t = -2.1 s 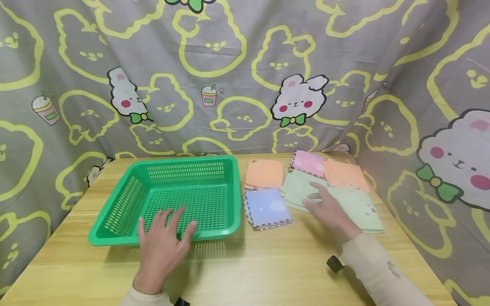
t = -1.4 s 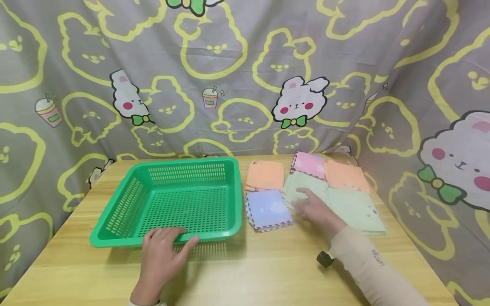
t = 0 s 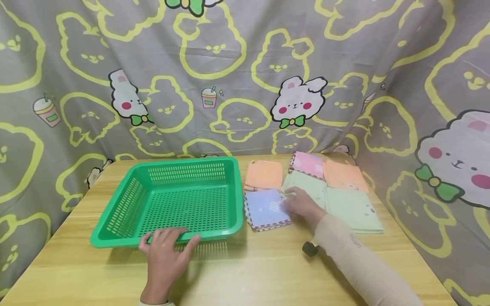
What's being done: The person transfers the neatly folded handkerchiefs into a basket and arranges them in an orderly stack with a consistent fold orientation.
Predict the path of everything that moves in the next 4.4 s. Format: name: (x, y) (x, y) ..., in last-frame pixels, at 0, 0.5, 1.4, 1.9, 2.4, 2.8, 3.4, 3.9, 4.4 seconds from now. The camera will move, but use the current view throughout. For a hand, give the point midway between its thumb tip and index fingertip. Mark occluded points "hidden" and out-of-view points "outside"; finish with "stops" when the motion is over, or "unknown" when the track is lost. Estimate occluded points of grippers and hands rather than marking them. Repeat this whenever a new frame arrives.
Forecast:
blue folded handkerchief with checkered trim: (266, 209) (267, 209) (262, 211) (260, 211) (260, 210) (261, 205) (262, 199) (264, 197) (264, 192)
right hand: (284, 200) (282, 203) (272, 200) (268, 205) (266, 207) (269, 199) (271, 190) (272, 187) (271, 182)

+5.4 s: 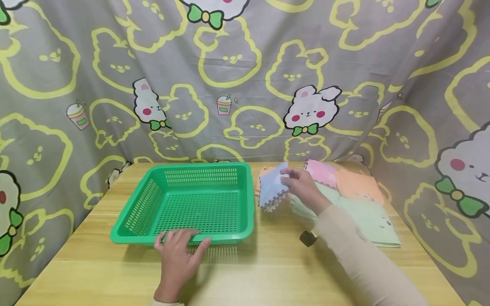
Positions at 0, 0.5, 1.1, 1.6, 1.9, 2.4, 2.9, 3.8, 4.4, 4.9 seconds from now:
blue folded handkerchief with checkered trim: (273, 187) (271, 183) (272, 183) (269, 181) (268, 181) (267, 178) (267, 175) (261, 167) (253, 168) (247, 170)
right hand: (281, 177) (280, 173) (280, 172) (277, 171) (277, 170) (277, 167) (276, 162) (271, 154) (263, 155) (256, 157)

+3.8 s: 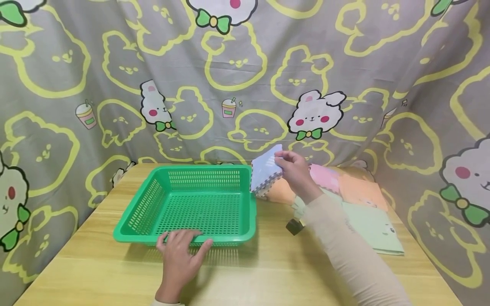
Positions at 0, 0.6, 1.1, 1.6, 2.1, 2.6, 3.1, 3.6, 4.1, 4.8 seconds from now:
blue folded handkerchief with checkered trim: (265, 170) (257, 170) (251, 173) (244, 176) (240, 178) (237, 179) (231, 183) (227, 185) (222, 187) (214, 193)
right hand: (275, 157) (267, 157) (260, 160) (252, 162) (247, 163) (244, 163) (238, 167) (233, 170) (229, 172) (221, 179)

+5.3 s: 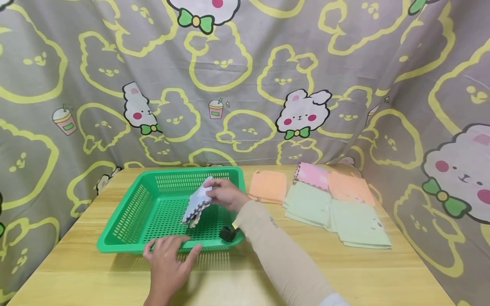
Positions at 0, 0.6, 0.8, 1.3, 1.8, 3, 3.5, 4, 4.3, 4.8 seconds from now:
right hand: (203, 192) (200, 198) (199, 200) (202, 197) (208, 192) (210, 180) (213, 176) (228, 169) (241, 166) (259, 167)

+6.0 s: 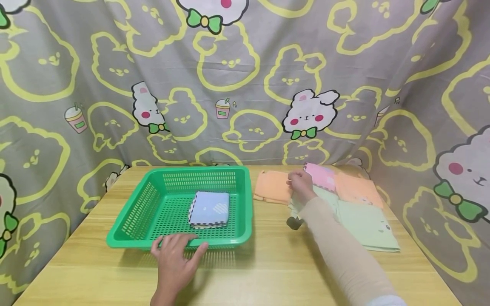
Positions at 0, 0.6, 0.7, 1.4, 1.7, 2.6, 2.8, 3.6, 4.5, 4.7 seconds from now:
orange folded handkerchief: (273, 186) (273, 186) (273, 186) (273, 186) (273, 185) (274, 186) (274, 186) (276, 185) (281, 178) (281, 177)
right hand: (291, 176) (291, 185) (292, 187) (290, 189) (289, 190) (289, 186) (287, 184) (286, 183) (286, 175) (286, 173)

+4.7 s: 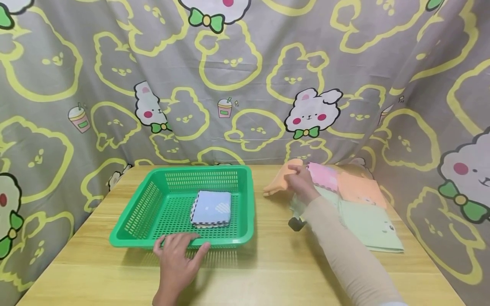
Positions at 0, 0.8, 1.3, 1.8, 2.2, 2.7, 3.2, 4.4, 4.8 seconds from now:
orange folded handkerchief: (283, 178) (285, 173) (283, 170) (282, 167) (281, 166) (280, 163) (276, 161) (268, 159) (264, 160)
right hand: (288, 172) (289, 165) (289, 162) (288, 159) (288, 157) (288, 155) (285, 154) (275, 151) (270, 153)

